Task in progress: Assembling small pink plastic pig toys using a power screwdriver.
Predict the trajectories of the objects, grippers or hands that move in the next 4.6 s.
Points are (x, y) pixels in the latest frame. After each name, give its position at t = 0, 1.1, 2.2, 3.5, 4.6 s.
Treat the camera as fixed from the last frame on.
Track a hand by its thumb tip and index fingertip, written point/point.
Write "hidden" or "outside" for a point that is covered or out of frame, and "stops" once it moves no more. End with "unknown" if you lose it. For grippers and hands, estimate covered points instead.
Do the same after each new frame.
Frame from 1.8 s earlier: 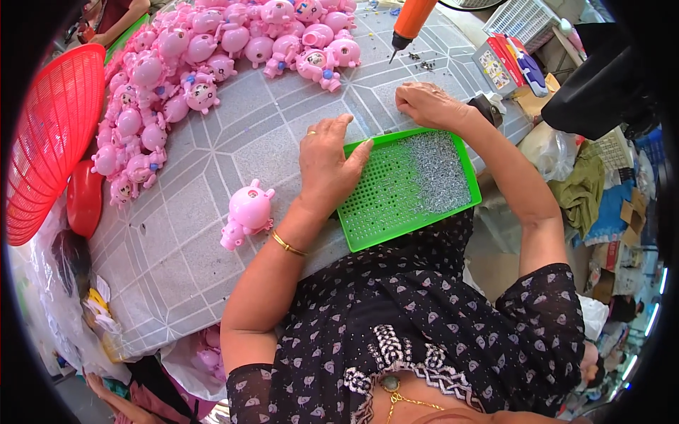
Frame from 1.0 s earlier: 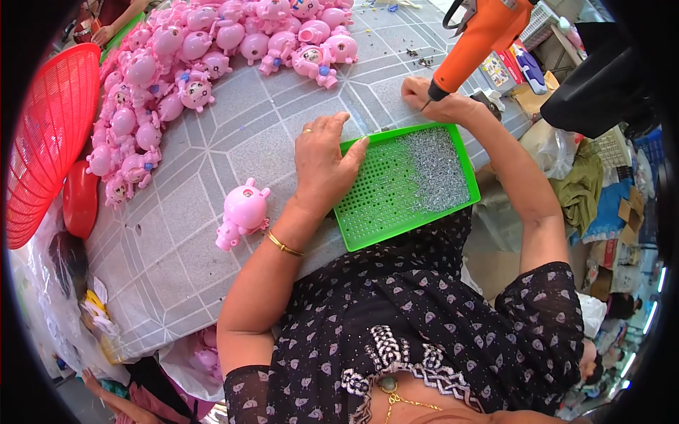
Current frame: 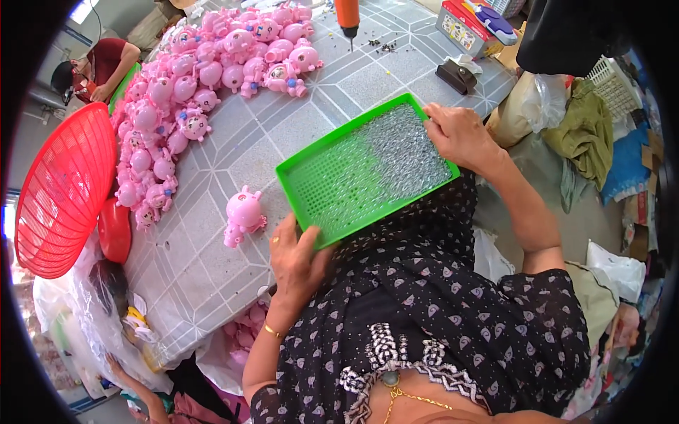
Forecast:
green perforated screw tray: (367, 170) (387, 155) (376, 133) (368, 163) (350, 179)
left hand: (332, 243)/(319, 224) (344, 239)/(330, 239) (319, 195)/(309, 190) (333, 225)/(327, 226) (280, 211)/(279, 213)
right hand: (427, 118)/(433, 116) (444, 91)/(453, 88) (444, 97)/(450, 93) (413, 204)/(420, 216) (397, 216)/(402, 251)

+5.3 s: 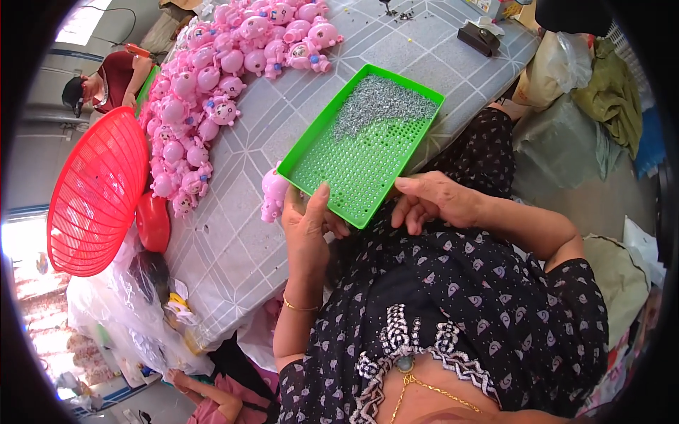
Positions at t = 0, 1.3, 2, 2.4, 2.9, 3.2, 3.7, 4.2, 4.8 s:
green perforated screw tray: (363, 143) (350, 163) (382, 94) (368, 105) stops
orange power screwdriver: (386, 4) (386, 4) (386, 4) outside (278, 43) (248, 80) (251, 66) (275, 55) (269, 64)
pink plastic pig toy: (273, 194) (273, 194) (273, 194) (273, 194) (273, 194) (276, 190) (298, 170) (305, 151) (303, 147)
left hand: (322, 186)/(312, 172) (297, 215)/(285, 184) (333, 147)/(316, 134) (329, 190)/(294, 163) (304, 191)/(262, 176) (308, 192)/(276, 169) (336, 185)/(307, 151) (342, 177)/(319, 138) (343, 173)/(320, 136)
right hand: (399, 183)/(397, 204) (431, 116)/(442, 120) (436, 59)/(445, 61) outside (305, 19)/(307, 8) (299, 40)/(297, 30) (293, 48)/(297, 47) (293, 60)/(308, 57) (292, 64)/(302, 65)

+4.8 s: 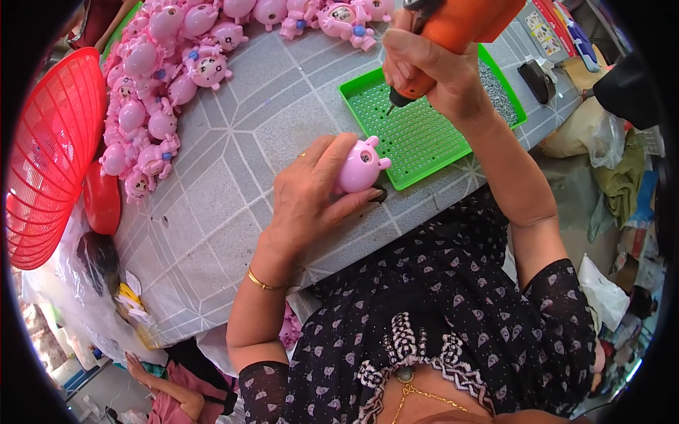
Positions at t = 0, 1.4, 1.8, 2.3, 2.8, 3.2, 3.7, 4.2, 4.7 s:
orange power screwdriver: (451, 37) (486, 41) (491, 39) (495, 39) (484, 34) (450, 30) (504, 18) (458, 28) (454, 30)
pink plastic pig toy: (356, 169) (356, 168) (355, 167) (357, 166) (356, 167) (356, 169) (351, 160) (351, 158) (347, 155)
left hand: (374, 195)/(355, 139) (375, 194)/(353, 138) (375, 193)/(353, 137) (376, 191)/(355, 136) (377, 192)/(357, 136) (373, 193)/(356, 141) (376, 183)/(349, 133) (374, 179)/(347, 129) (375, 178)/(340, 124)
right hand: (380, 34)/(390, 39) (422, 18)/(434, 41) (401, 20)/(422, 40) (366, 28)/(386, 37) (355, 62)/(374, 53) (327, 103)/(325, 81) (400, 4)/(415, 20) (372, 37)/(388, 37) (374, 40)/(389, 35)

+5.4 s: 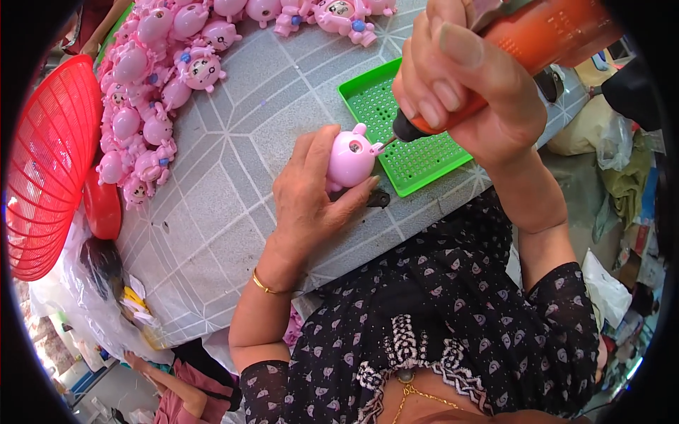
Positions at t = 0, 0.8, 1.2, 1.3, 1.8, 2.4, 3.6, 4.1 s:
orange power screwdriver: (509, 51) (509, 58) (525, 75) (503, 66) (471, 36) (471, 27) (533, 57) (526, 57)
pink plastic pig toy: (348, 161) (351, 160) (355, 159) (348, 161) (315, 150) (320, 175) (350, 170) (352, 170)
left hand: (371, 179)/(342, 128) (372, 181)/(344, 128) (372, 182)/(344, 129) (371, 184)/(342, 131) (343, 162)/(300, 126) (295, 182)/(296, 146) (346, 187)/(335, 137) (344, 188)/(336, 140)
right hand: (418, 23)/(448, 50) (356, 69)/(388, 74) (349, 92)/(374, 66) (328, 115)/(351, 67) (349, 46)/(369, 37) (380, 27)/(404, 23) (419, 19)/(447, 41) (411, 18)/(444, 53)

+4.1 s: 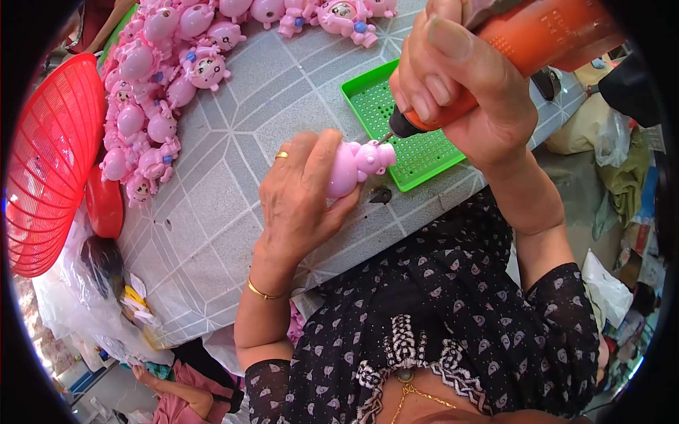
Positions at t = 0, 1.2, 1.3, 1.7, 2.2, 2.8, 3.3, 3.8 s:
orange power screwdriver: (515, 48) (523, 34) (500, 30) (495, 39) (487, 36) (503, 40) (482, 52) (473, 54)
pink plastic pig toy: (354, 165) (339, 167) (332, 164) (327, 160) (334, 159) (337, 161) stops
left hand: (346, 183)/(338, 136) (353, 177)/(325, 145) (345, 174)/(317, 143) (341, 168)/(310, 140) (350, 177)/(316, 137) (350, 176)/(321, 140) stops
right hand: (410, 15)/(440, 47) (447, 16)/(461, 31) (418, 12)/(436, 25) (414, 30)/(428, 40) (404, 33)/(420, 36) (428, 11)/(451, 28) (396, 38)/(405, 45) (411, 41)/(433, 72)

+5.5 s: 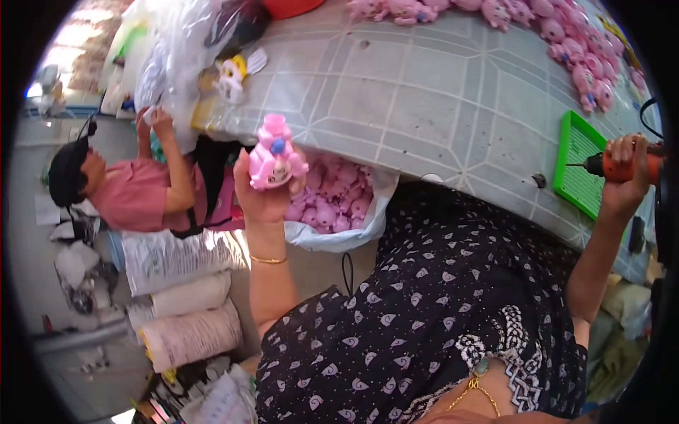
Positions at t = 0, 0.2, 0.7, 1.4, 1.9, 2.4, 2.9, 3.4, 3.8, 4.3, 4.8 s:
orange power screwdriver: (637, 166) (637, 158) (637, 143) (647, 125) stops
pink plastic pig toy: (276, 157) (283, 188) (305, 187) (331, 185) (445, 172) (452, 169) (453, 165) (456, 153) (477, 117) (493, 88) (495, 93)
left hand: (232, 151)/(281, 134) (258, 182)/(288, 171) (315, 194)/(304, 181) (299, 166)/(344, 174) (456, 136)/(455, 180) (468, 139)/(457, 177) (472, 136)/(458, 175) (457, 112)/(462, 141) (485, 78)/(479, 104) (495, 55)/(495, 73) (499, 62)/(498, 78)
right hand: (639, 141)/(634, 150) (633, 131)/(630, 137) (628, 124)/(621, 112) (598, 158)/(613, 137) (482, 181)/(483, 149) (475, 180)/(473, 162) (474, 179)/(473, 159) (485, 164)/(473, 148) (489, 133)/(479, 125) (506, 106)/(497, 99) (505, 109)/(498, 102)

